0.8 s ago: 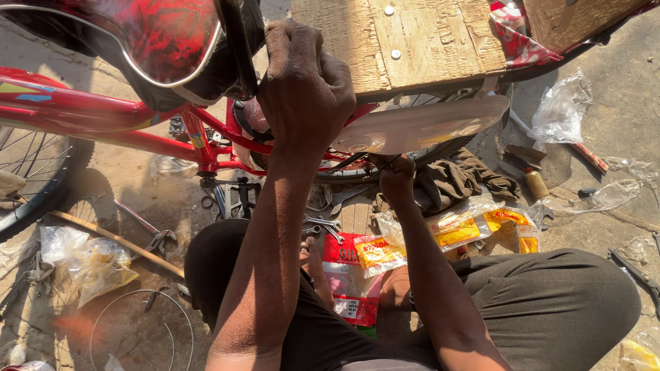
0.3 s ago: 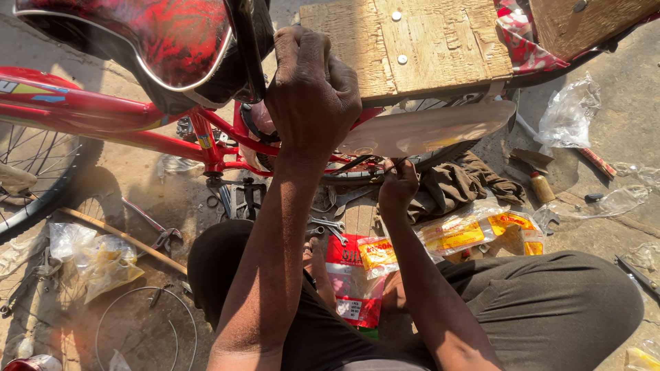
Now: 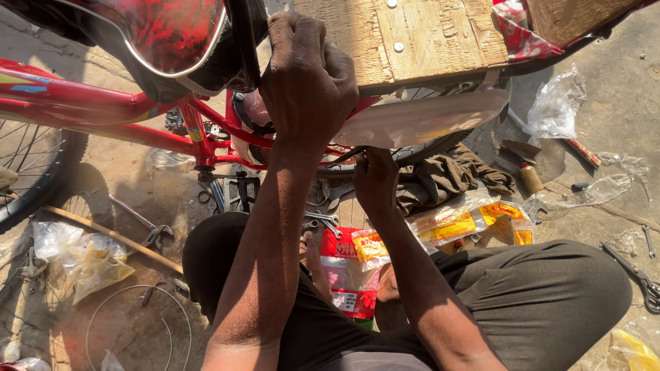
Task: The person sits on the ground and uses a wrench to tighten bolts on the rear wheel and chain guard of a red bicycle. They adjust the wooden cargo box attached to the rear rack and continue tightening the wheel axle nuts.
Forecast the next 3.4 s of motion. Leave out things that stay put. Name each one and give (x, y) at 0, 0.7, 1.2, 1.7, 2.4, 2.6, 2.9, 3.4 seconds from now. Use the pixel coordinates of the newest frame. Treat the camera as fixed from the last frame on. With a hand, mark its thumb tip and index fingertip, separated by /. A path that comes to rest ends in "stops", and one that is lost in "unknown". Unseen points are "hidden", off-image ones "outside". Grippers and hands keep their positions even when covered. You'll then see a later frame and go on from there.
red bicycle with wooden cargo box: (256, 113) (255, 114) (253, 124) (245, 117) (254, 119) (242, 136) (247, 119) (247, 119)
small steel wrench: (310, 224) (310, 224) (297, 227) (288, 229) (295, 196) (300, 181) (295, 168) (287, 162)
left hand: (326, 50)/(322, 41) (325, 50)/(322, 39) (321, 50)/(318, 47) (328, 57)/(324, 39) (358, 87)/(343, 35) (320, 136)/(316, 86) (231, 174)/(213, 169) (263, 190)/(244, 195)
right hand: (361, 163)/(362, 157) (363, 157)/(360, 151) (335, 193)/(335, 188) (296, 236)/(298, 228) (308, 190)/(298, 169) (312, 180)/(300, 163) (310, 171)/(301, 161) (308, 169)/(299, 159)

